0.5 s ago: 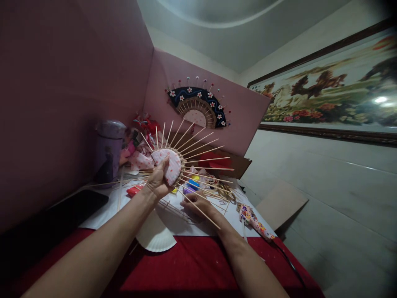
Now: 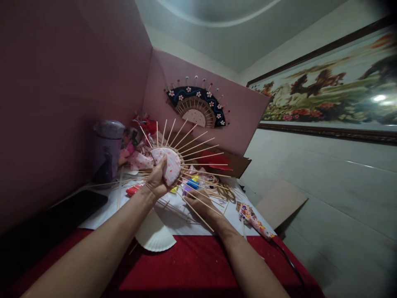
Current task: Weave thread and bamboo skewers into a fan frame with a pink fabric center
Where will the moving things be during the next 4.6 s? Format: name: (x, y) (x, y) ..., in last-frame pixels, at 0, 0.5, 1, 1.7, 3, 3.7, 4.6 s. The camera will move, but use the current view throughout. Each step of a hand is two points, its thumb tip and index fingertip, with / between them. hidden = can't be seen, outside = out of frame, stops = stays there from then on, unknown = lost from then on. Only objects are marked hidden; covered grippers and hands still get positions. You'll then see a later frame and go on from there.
bamboo skewer fan frame with pink fabric center: (170, 162) (162, 161) (159, 163) (161, 163) (162, 163) (163, 164) (165, 165)
thin brown thread: (186, 192) (201, 179) (206, 178) (210, 177) (211, 179) (207, 178) (196, 184)
left hand: (168, 155)/(178, 157) (159, 155)/(169, 156) (155, 157)/(166, 159) (157, 158)/(168, 159) (159, 157)/(169, 159) (162, 158)/(170, 160) (164, 158)/(171, 161)
right hand: (184, 198)/(190, 204) (201, 180)/(199, 182) (212, 182)/(208, 179) (214, 180)/(211, 177) (213, 179)/(211, 178) (210, 178)/(208, 178) (195, 184)/(193, 187)

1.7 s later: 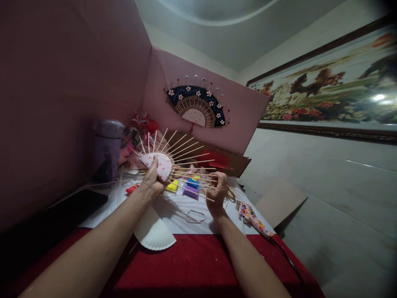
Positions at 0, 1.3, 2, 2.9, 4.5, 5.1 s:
bamboo skewer fan frame with pink fabric center: (161, 162) (162, 162) (163, 163) (165, 164) (168, 163) (170, 163)
thin brown thread: (210, 176) (211, 178) (207, 178) (195, 183) hidden (182, 188)
left hand: (157, 157)/(168, 158) (159, 157)/(169, 158) (161, 157)/(170, 159) (164, 158)/(170, 160) (165, 156)/(174, 157) (166, 154)/(178, 155)
right hand: (214, 180)/(211, 177) (213, 178)/(210, 177) (210, 177)/(208, 178) (195, 183)/(193, 186) unknown

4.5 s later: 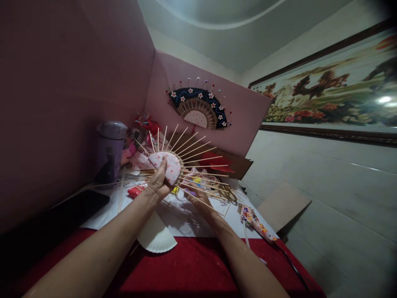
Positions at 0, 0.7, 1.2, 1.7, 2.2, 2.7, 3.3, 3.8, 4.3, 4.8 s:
thin brown thread: hidden (184, 190) (186, 188) (188, 186) (189, 185) (190, 184) (202, 175) (207, 178) (211, 180) (211, 180)
left hand: (167, 158)/(175, 158) (167, 155)/(179, 157) (165, 156)/(177, 159) (179, 161)/(183, 160) (181, 164)/(185, 162) (176, 161)/(178, 159) (168, 159)/(170, 158) (167, 159)/(169, 159) (169, 161)/(171, 160) (170, 162)/(171, 162)

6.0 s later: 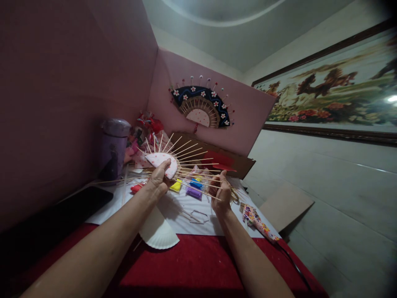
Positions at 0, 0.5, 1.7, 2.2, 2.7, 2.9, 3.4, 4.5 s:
right hand: (226, 169)/(217, 183) (225, 169)/(217, 183) (222, 169)/(215, 183) (222, 169)/(214, 182) (220, 169)/(214, 182) (220, 169)/(214, 183) (220, 170)/(214, 183) (213, 174)/(210, 187)

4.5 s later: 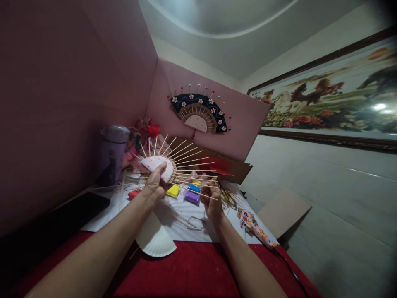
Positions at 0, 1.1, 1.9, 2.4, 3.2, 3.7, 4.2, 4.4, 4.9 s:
bamboo skewer fan frame with pink fabric center: (161, 166) (160, 164) (159, 164) (158, 164) (159, 165) (159, 165) (160, 165) (160, 165) (170, 166)
thin brown thread: (203, 182) (203, 183) (204, 184) (206, 184) (212, 182) (215, 182) (213, 189) (200, 192) (183, 199)
left hand: (168, 165)/(169, 164) (167, 163)/(168, 162) (166, 163)/(167, 162) (166, 163)/(166, 162) (166, 164)/(166, 164) (167, 164)/(167, 163) (166, 164)/(166, 164) (166, 163)/(168, 163) (173, 162)/(179, 165)
right hand: (210, 179)/(207, 192) (205, 185)/(209, 192) (208, 185)/(212, 191) (209, 184)/(214, 190) (216, 177)/(217, 187) (216, 178)/(215, 186) (214, 187)/(219, 193) (200, 196)/(203, 201) (181, 218)/(186, 219)

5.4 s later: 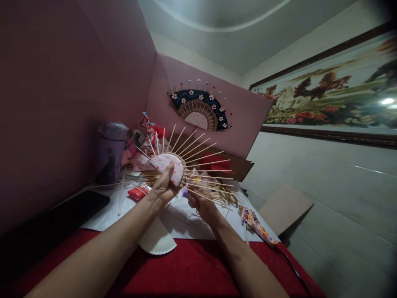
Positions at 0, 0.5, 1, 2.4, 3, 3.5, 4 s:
bamboo skewer fan frame with pink fabric center: (172, 166) (172, 169) (175, 172) (216, 161) (215, 163) (214, 165) (213, 158)
thin brown thread: (187, 191) (180, 193) hidden (217, 201) (216, 196) stops
red ribbon ornament: (156, 131) (156, 131) (156, 131) (163, 131) (163, 113) hidden hidden
left hand: (175, 164)/(178, 164) (175, 166)/(179, 169) (179, 170)/(180, 166) (165, 145)/(153, 137) (159, 125)/(155, 121) unknown
right hand: (188, 186)/(189, 192) (179, 197)/(176, 206) (184, 184)/(179, 191) (229, 172)/(231, 185) (228, 172)/(231, 185) (228, 172)/(231, 186) (226, 170)/(227, 183)

